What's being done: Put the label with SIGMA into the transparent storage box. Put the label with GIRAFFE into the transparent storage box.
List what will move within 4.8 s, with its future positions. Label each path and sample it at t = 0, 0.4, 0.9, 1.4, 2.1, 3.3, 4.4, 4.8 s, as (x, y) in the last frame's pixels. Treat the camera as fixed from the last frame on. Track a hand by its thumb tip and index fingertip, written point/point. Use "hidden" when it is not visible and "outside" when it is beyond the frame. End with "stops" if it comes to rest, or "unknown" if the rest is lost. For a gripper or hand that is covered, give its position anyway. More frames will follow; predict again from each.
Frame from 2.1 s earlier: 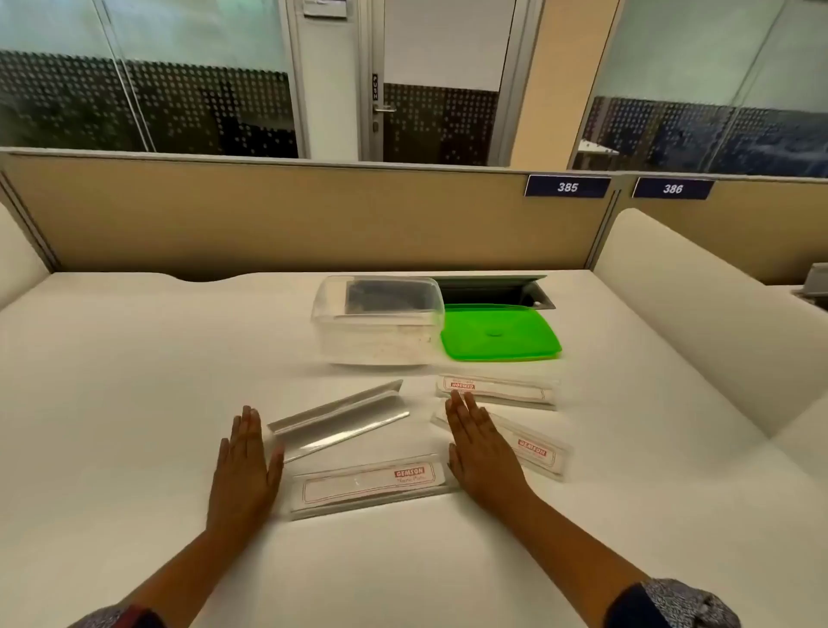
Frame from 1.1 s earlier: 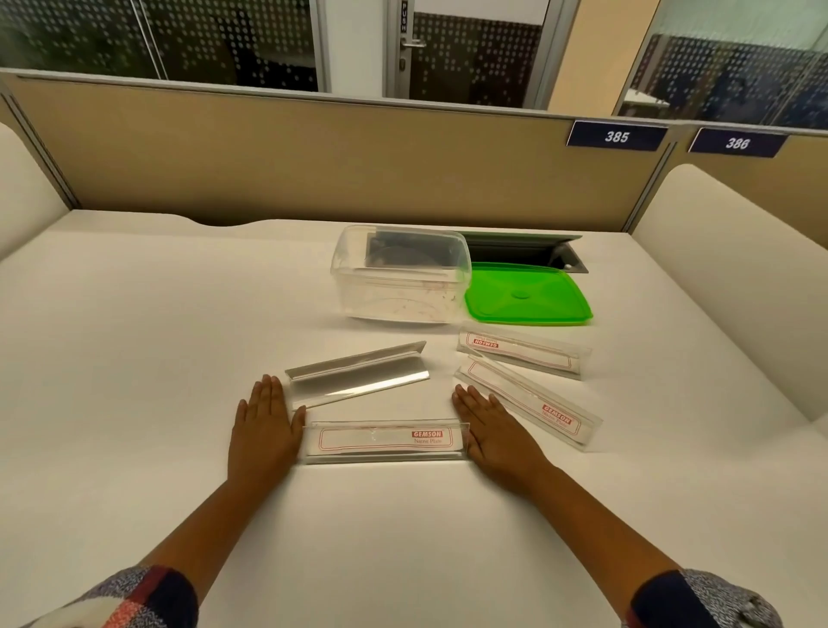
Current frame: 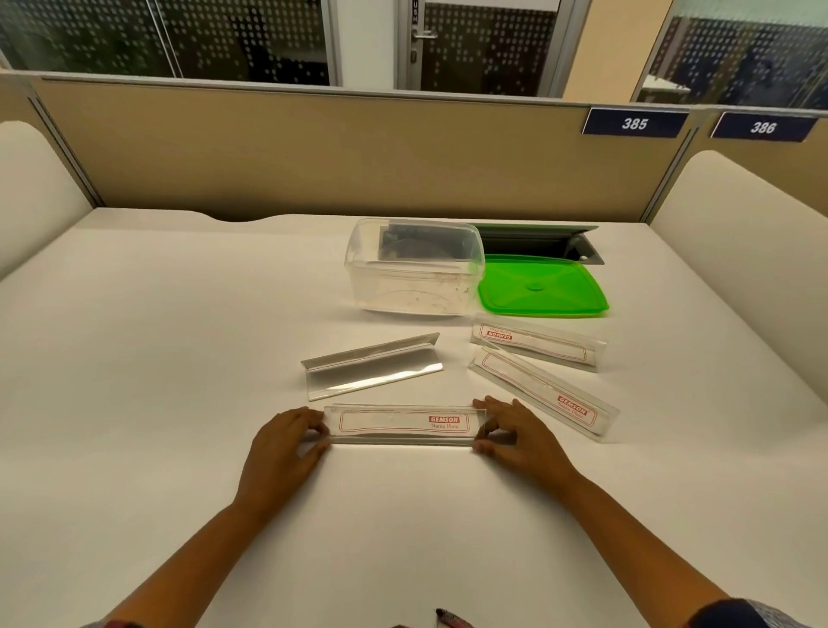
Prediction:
clear SIGMA label holder: (402, 423) (405, 404) (404, 301) (411, 240) (422, 253) (421, 268) (416, 263) (416, 263)
left hand: (322, 446)/(321, 441) (322, 421)/(323, 416) (327, 309)/(327, 300) (339, 228)/(336, 223) (366, 228)/(367, 238) (390, 237)/(377, 231) (372, 425)/(373, 392) (366, 426)/(377, 424)
right hand: (472, 447)/(478, 445) (477, 411)/(475, 407) (489, 306)/(487, 313) (481, 220)/(477, 241) (476, 233)/(481, 242) (465, 244)/(462, 236) (437, 418)/(437, 380) (431, 422)/(436, 378)

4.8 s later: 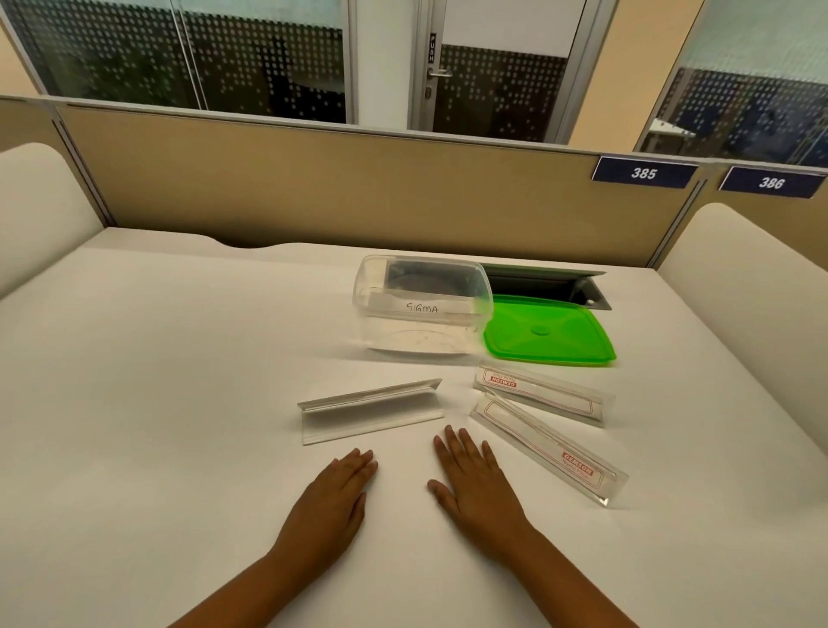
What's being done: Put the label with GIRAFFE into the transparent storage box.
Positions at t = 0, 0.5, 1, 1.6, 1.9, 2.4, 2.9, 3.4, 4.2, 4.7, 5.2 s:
clear GIRAFFE label holder: (371, 410) (372, 410) (370, 414) (372, 394) (374, 370) (382, 347) (390, 353) (393, 350) (395, 335) (413, 291) (424, 301)
left hand: (362, 482)/(373, 476) (300, 427)/(311, 422) (299, 410)/(300, 403) (304, 368)/(321, 371) (363, 358)/(393, 380) (337, 331)/(384, 352) (305, 322)/(317, 331) (313, 345)/(324, 350) (322, 330)/(319, 315) (339, 278)/(337, 264) (363, 276)/(362, 277)
right hand: (430, 477)/(437, 429) (439, 413)/(448, 385) (440, 396)/(430, 392) (443, 394)/(439, 399) (415, 397)/(424, 408) (443, 383)/(434, 347) (461, 379)/(445, 346) (473, 351)/(479, 336) (467, 312)/(476, 303) (480, 279)/(491, 272) (492, 274)/(492, 275)

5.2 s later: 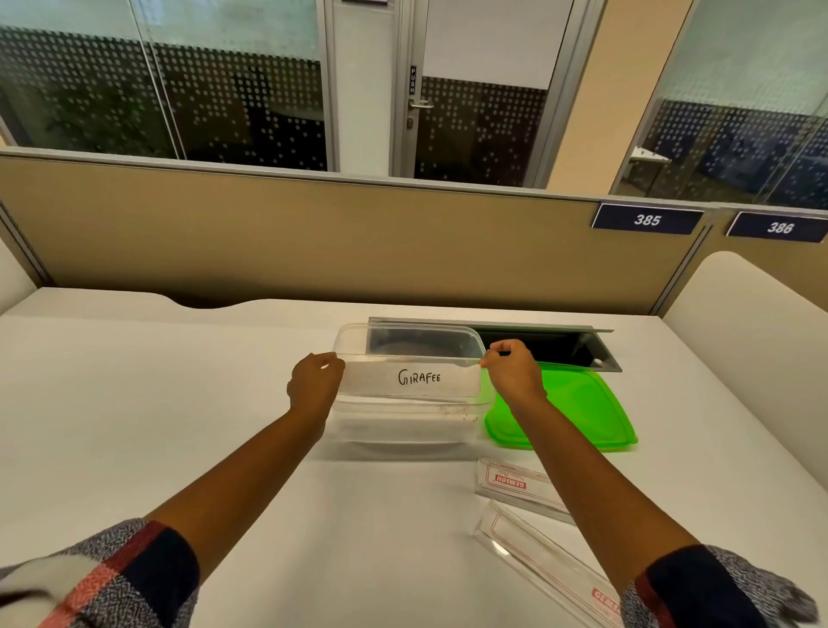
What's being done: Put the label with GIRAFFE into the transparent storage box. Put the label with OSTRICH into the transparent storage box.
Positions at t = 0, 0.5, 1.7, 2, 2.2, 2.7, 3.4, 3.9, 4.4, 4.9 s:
clear GIRAFFE label holder: (411, 378) (410, 387) (410, 413) stops
clear OSTRICH label holder: (546, 563) (546, 563) (546, 563) (546, 563) (546, 563) (546, 563) (578, 600) (462, 601) (420, 498) (407, 395)
left hand: (338, 360)/(336, 357) (344, 376)/(339, 366) (357, 407)/(351, 386) (362, 527)/(363, 492) (350, 571)/(348, 522) (350, 590)/(348, 530) (348, 589)/(349, 531) (396, 529)/(396, 528) (334, 442)/(340, 444) (318, 377)/(318, 387)
right hand: (491, 351)/(491, 350) (480, 358)/(484, 358) (458, 420)/(450, 412) (426, 557)/(423, 515) (423, 609)/(421, 564) (426, 616)/(426, 549) (519, 531)/(512, 503) (427, 536)/(417, 510) (474, 476)/(472, 462) (479, 404)/(495, 363)

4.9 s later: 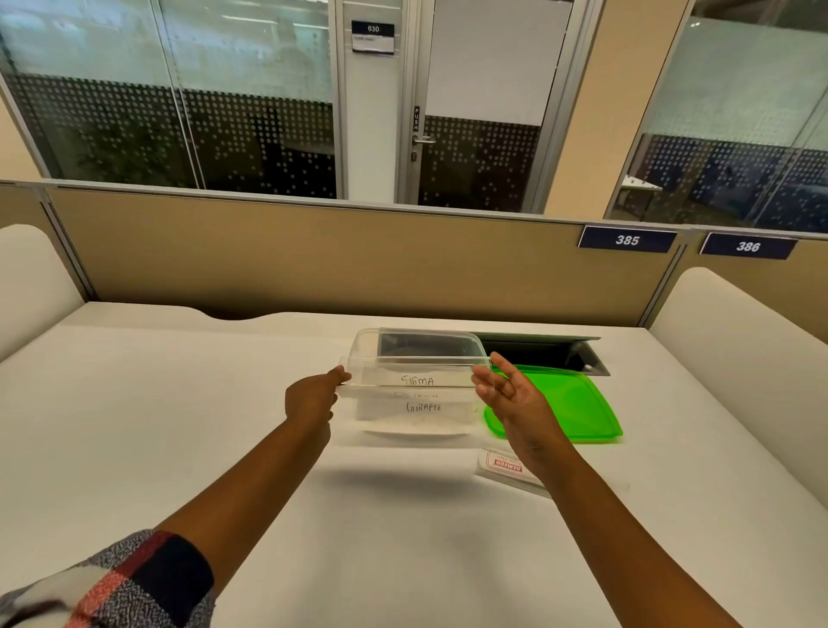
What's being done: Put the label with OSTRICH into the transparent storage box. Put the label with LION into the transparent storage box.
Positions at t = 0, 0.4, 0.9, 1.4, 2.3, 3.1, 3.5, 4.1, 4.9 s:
clear OSTRICH label holder: (417, 378) (423, 355) (424, 357) (419, 370) (417, 378) stops
clear LION label holder: (515, 470) (515, 470) (515, 470) (515, 470) (515, 470) (515, 470) (515, 470) (513, 484) (457, 535)
left hand: (342, 367)/(340, 377) (356, 335)/(357, 343) (363, 340)/(354, 341) (373, 361)/(356, 359) (384, 449)/(375, 426) (355, 530)/(354, 491) (357, 532)/(355, 488) (373, 506)/(377, 479) (387, 507)/(380, 509)
right hand: (477, 388)/(490, 354) (481, 345)/(490, 350) (489, 341)/(486, 355) (466, 350)/(477, 357) (443, 453)/(442, 424) (437, 539)/(450, 489) (511, 468)/(507, 438) (499, 426)/(484, 424) (494, 560)/(494, 561)

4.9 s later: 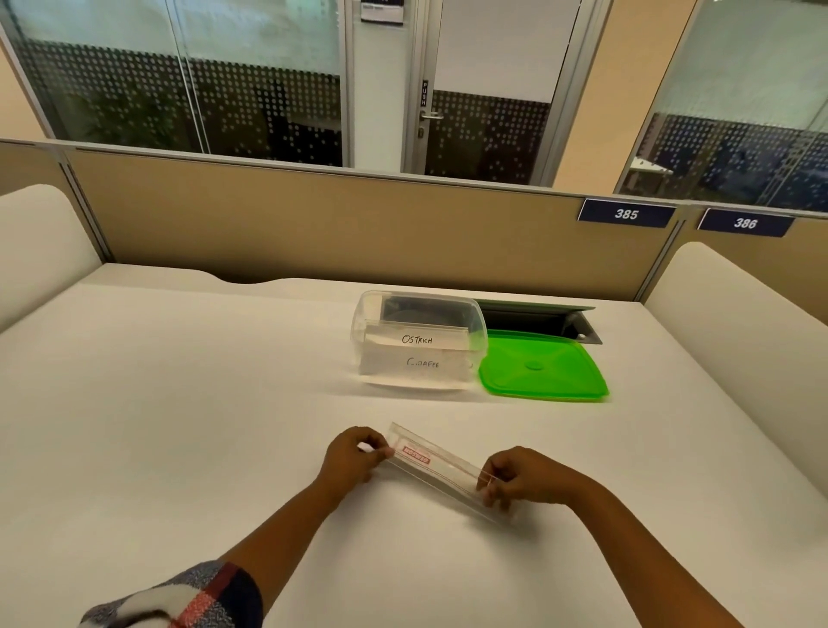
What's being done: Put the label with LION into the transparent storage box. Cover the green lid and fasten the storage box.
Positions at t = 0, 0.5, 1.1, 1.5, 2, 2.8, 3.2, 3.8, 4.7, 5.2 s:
clear LION label holder: (450, 473) (419, 365) (419, 306) (418, 315) (418, 319) (419, 331) (421, 344) (415, 363) stops
left hand: (387, 446)/(380, 447) (354, 357)/(353, 360) (349, 302)/(346, 301) (353, 297)/(362, 301) (356, 296)/(361, 296) (363, 305)/(353, 308) (369, 323)/(364, 329) (369, 327)/(358, 320) (366, 448)/(370, 420) (368, 446)/(370, 417)
right hand: (482, 491)/(481, 491) (490, 373)/(499, 341) (479, 328)/(488, 298) (475, 317)/(479, 309) (477, 314)/(482, 314) (481, 314)/(482, 321) (476, 317)/(475, 338) (471, 322)/(479, 330) (435, 460)/(452, 419) (438, 455)/(450, 418)

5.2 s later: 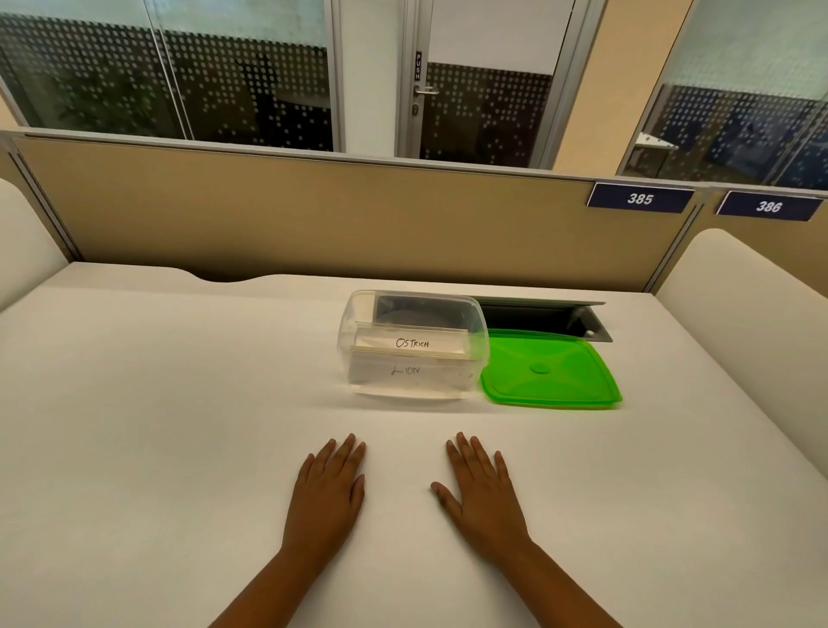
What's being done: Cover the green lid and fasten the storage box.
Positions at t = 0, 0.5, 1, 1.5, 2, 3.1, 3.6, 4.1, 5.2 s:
green plastic lid: (546, 369) (546, 369) (555, 396) (572, 464) (441, 403) (421, 332) (415, 323) (413, 328) (412, 332)
left hand: (357, 474)/(360, 437) (356, 478)/(358, 451) (357, 475)/(358, 444) (453, 469)/(448, 414) (382, 389)/(368, 376) (356, 293)/(342, 280) (363, 293)/(352, 277) (357, 306)/(346, 290) (381, 301)/(367, 287)
right hand: (436, 480)/(448, 435) (497, 413)/(504, 395) (528, 453)/(510, 434) (491, 451)/(479, 440) (491, 390)/(499, 391) (487, 301)/(488, 301) (476, 299)/(475, 308) (473, 294)/(474, 297) (446, 290)/(457, 294)

